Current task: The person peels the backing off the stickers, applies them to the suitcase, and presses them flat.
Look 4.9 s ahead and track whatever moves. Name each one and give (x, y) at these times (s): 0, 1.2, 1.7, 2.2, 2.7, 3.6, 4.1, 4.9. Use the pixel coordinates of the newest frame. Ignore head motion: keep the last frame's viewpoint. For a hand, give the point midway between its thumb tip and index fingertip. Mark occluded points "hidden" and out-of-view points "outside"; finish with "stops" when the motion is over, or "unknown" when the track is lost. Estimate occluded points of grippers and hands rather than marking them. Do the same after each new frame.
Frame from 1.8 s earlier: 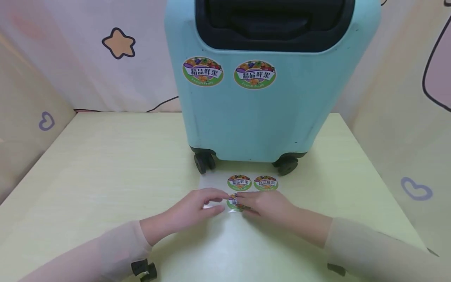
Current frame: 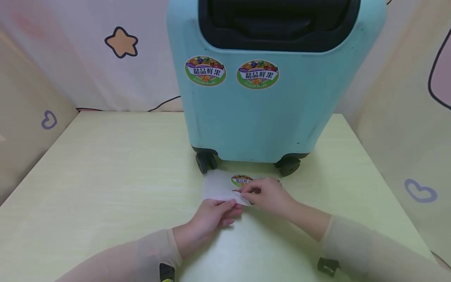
oval fruit sticker: (243, 191) (243, 182) (250, 165) (257, 154) (299, 104) (306, 80) stops
left hand: (239, 198) (244, 179) (243, 171) (243, 158) (251, 126) (288, 61) stops
right hand: (242, 194) (251, 180) (261, 160) (274, 155) (311, 112) (317, 91) stops

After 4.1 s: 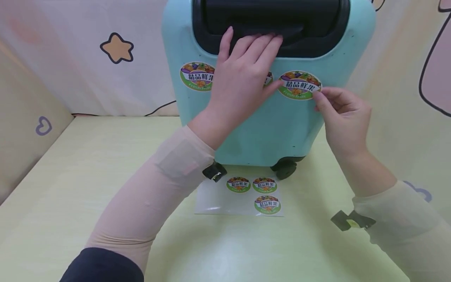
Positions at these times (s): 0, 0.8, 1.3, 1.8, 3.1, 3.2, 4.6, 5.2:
right hand: (311, 96) (312, 94) (311, 106) (270, 114) (291, 108) (285, 110) (287, 99) (270, 97)

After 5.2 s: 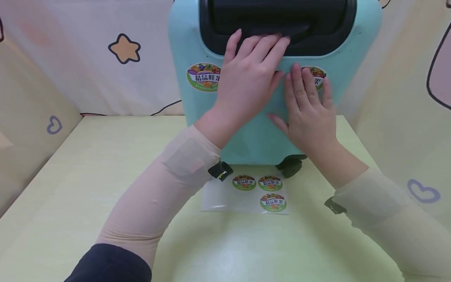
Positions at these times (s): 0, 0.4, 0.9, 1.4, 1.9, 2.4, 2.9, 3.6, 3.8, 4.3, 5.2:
white sticker backing sheet: (245, 193) (245, 193) (245, 193) (245, 193) (245, 193) (246, 196) (249, 203) (253, 217) (256, 216) (250, 213) (247, 208)
oval fruit sticker: (244, 183) (244, 183) (244, 183) (244, 183) (244, 183) (244, 183) (248, 190) (257, 193) (262, 192) (268, 191) (256, 175)
left hand: (284, 58) (284, 59) (284, 58) (285, 73) (244, 177) (239, 183) (245, 186) (251, 194) (252, 192) (245, 191) (259, 176)
right hand: (276, 97) (272, 100) (284, 105) (285, 120) (262, 171) (263, 197) (272, 206) (252, 194) (254, 195) (260, 191) (267, 174)

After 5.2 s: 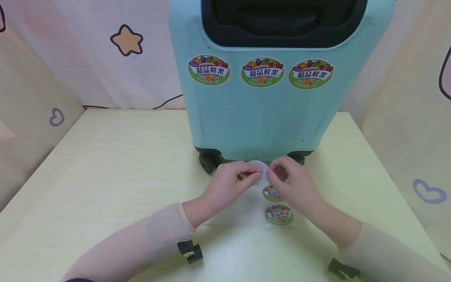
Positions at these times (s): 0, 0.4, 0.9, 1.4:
oval fruit sticker: (257, 172) (256, 159) (231, 134) (207, 108)
left hand: (261, 172) (247, 160) (217, 137) (184, 93)
right hand: (269, 171) (258, 155) (249, 137) (226, 112)

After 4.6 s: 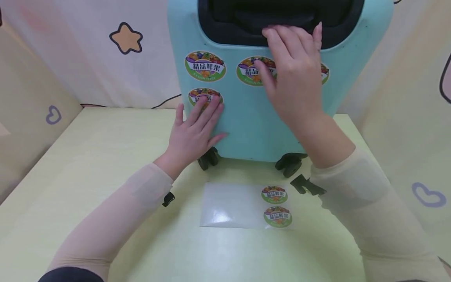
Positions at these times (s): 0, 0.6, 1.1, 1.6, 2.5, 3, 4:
white sticker backing sheet: (247, 206) (247, 206) (247, 206) (247, 206) (247, 206) (247, 206) (242, 213)
left hand: (227, 121) (207, 121) (222, 114) (229, 119) (214, 123) (204, 130) (252, 188)

